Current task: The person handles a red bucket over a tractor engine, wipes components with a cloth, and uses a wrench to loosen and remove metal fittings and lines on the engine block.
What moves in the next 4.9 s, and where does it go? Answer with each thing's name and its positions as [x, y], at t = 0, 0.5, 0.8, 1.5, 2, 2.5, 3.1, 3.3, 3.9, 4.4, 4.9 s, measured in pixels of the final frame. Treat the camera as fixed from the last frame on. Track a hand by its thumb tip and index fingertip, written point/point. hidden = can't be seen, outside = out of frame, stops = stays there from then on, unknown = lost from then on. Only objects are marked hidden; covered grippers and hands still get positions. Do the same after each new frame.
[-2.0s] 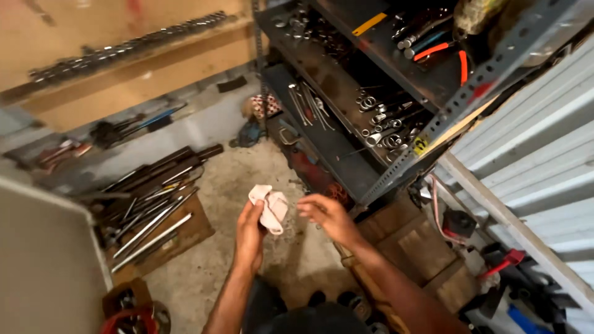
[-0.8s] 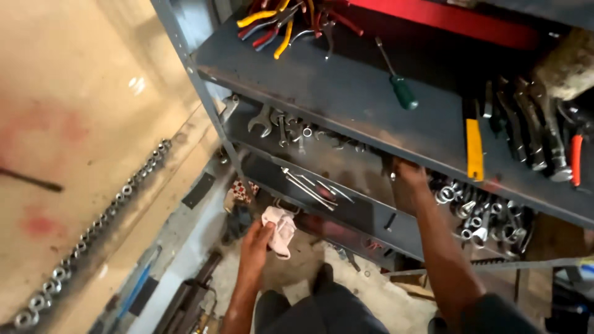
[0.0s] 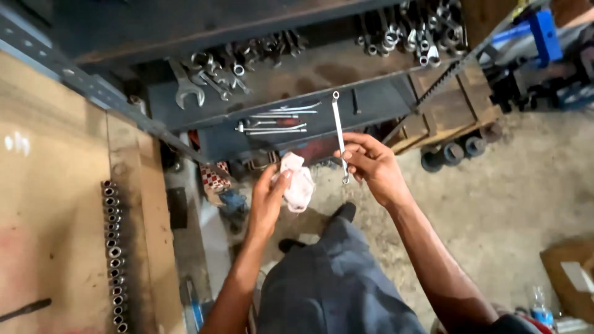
pale pink cloth rag: [296, 184] [375, 182] [419, 183] [410, 165] [427, 166] [406, 172] [348, 158] [329, 170] [312, 143] [290, 179] [289, 194]
slim ring spanner: [340, 137] [386, 164] [441, 164] [416, 164] [439, 164] [416, 198] [351, 184] [326, 193] [304, 169] [284, 189] [275, 210]
long ring spanner: hidden hidden hidden hidden hidden hidden hidden hidden [309, 110] [272, 179] [266, 205]
left hand: [287, 174]/[287, 162] [359, 187]/[362, 171] [356, 162]/[365, 149] [417, 165]/[415, 133] [424, 187]/[424, 179] [408, 180]/[414, 179] [334, 166]/[341, 167] [308, 172]/[317, 174] [289, 140]/[303, 144] [269, 164]/[278, 172] [263, 188]/[271, 196]
right hand: [347, 154]/[342, 137] [374, 174]/[370, 164] [429, 165]/[421, 155] [408, 174]/[407, 169] [427, 172]/[421, 164] [418, 201]/[410, 203] [364, 83]/[366, 69] [362, 65]/[360, 56] [339, 137]/[331, 129] [284, 89]/[279, 87] [262, 46]/[268, 43]

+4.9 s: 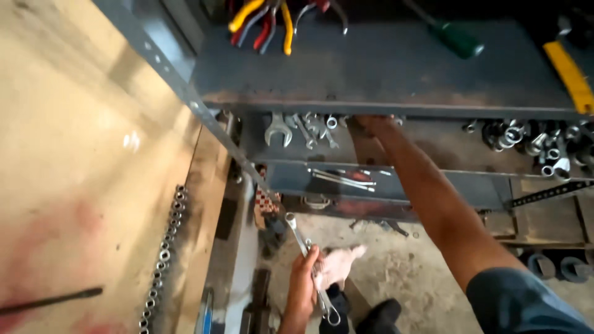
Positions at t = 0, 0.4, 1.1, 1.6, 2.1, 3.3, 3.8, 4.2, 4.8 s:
pale pink cloth rag: [338, 264] [379, 255] outside outside outside outside hidden hidden hidden
slim ring spanner: [317, 276] [375, 255] outside hidden hidden hidden hidden hidden hidden
long ring spanner: [311, 267] [371, 246] outside outside outside outside hidden hidden hidden
open-ended spanner: hidden [428, 189] outside outside outside outside hidden hidden hidden
left hand: [313, 248]/[318, 259] [377, 228]/[383, 239] outside outside outside outside unknown
right hand: [356, 103]/[362, 102] [438, 203]/[431, 207] outside outside outside unknown

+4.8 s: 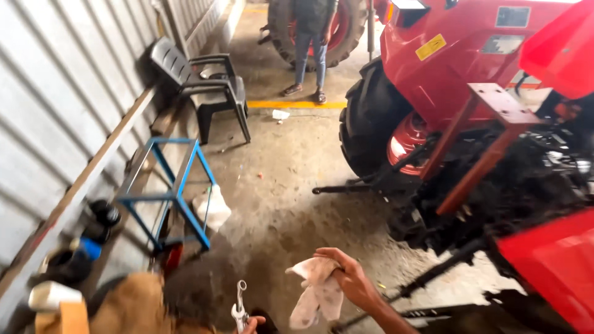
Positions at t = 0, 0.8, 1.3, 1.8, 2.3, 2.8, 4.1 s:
pale pink cloth rag: [316, 289] [300, 111] [293, 58] [326, 39] [379, 13] [421, 10] outside
long ring spanner: [241, 314] [286, 102] [277, 48] [333, 24] [360, 13] outside outside
open-ended spanner: [239, 323] [267, 116] [276, 51] [331, 26] [358, 13] outside outside
left hand: [264, 306]/[269, 306] [291, 106]/[290, 109] [283, 49]/[283, 50] [337, 24]/[336, 28] [365, 14]/[365, 17] outside outside
right hand: [337, 273]/[320, 255] [309, 108]/[303, 101] [301, 58]/[298, 57] [335, 50]/[337, 50] [387, 12]/[386, 12] [428, 7]/[426, 10] outside

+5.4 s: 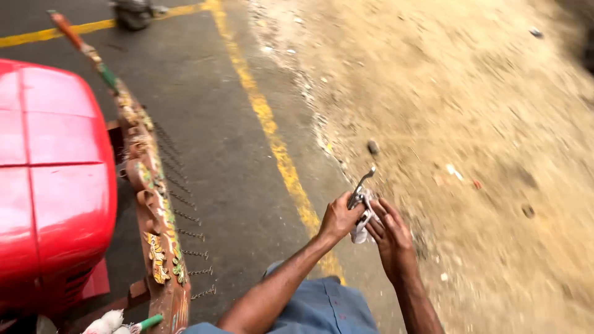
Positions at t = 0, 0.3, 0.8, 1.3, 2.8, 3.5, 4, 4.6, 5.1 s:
pale pink cloth rag: [365, 219] [296, 129] outside outside outside hidden hidden hidden hidden
long ring spanner: [354, 200] [291, 138] [215, 17] outside outside outside hidden hidden hidden
open-ended spanner: hidden [290, 146] [215, 21] outside outside outside hidden hidden hidden
left hand: [364, 202]/[356, 201] [302, 129]/[302, 138] outside/[223, 4] outside outside outside unknown
right hand: [389, 215]/[380, 198] [307, 134]/[305, 131] outside outside outside outside unknown

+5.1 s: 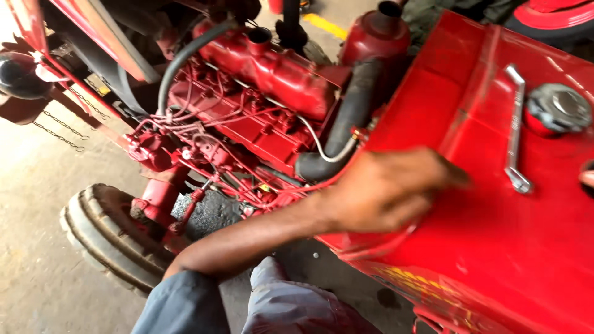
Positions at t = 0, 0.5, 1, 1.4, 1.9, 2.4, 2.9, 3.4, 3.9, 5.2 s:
slim ring spanner: hidden hidden hidden outside outside outside [397, 103] [263, 84] [263, 112] [252, 140]
round black cap: outside outside outside outside [593, 155] [590, 158] [590, 158] hidden hidden hidden
grey rubber hose: [178, 61] [178, 61] [178, 61] [178, 61] [178, 61] [178, 61] [178, 61] hidden hidden [124, 107]
left hand: [417, 196]/[456, 181] [235, 31]/outside [450, 108]/[485, 88] outside outside outside [307, 115]/[308, 125] [224, 25]/outside [193, 121]/[199, 100] [189, 133]/[212, 113]

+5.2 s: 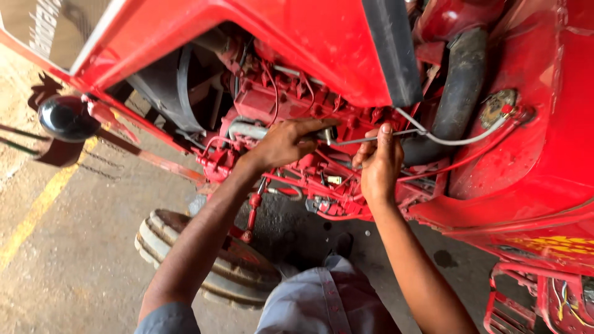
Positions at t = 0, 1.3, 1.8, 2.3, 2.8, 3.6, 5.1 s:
slim ring spanner: [373, 138] [369, 154] [388, 157] [374, 150] [372, 165] [328, 198] [342, 192]
grey rubber hose: [249, 132] [258, 131] [259, 121] [262, 95] stops
left hand: [319, 145]/[337, 119] [342, 111]/[336, 122] [336, 123]/[340, 110] [359, 215]/[349, 191] [357, 217]/[359, 200] [320, 151]/[326, 168] [322, 159]/[330, 176]
right hand: [388, 127]/[372, 137] [372, 145]/[359, 149] [421, 142]/[401, 152] [378, 124]/[370, 146] [377, 137]/[363, 145] [322, 215]/[319, 213] [347, 203]/[342, 195]

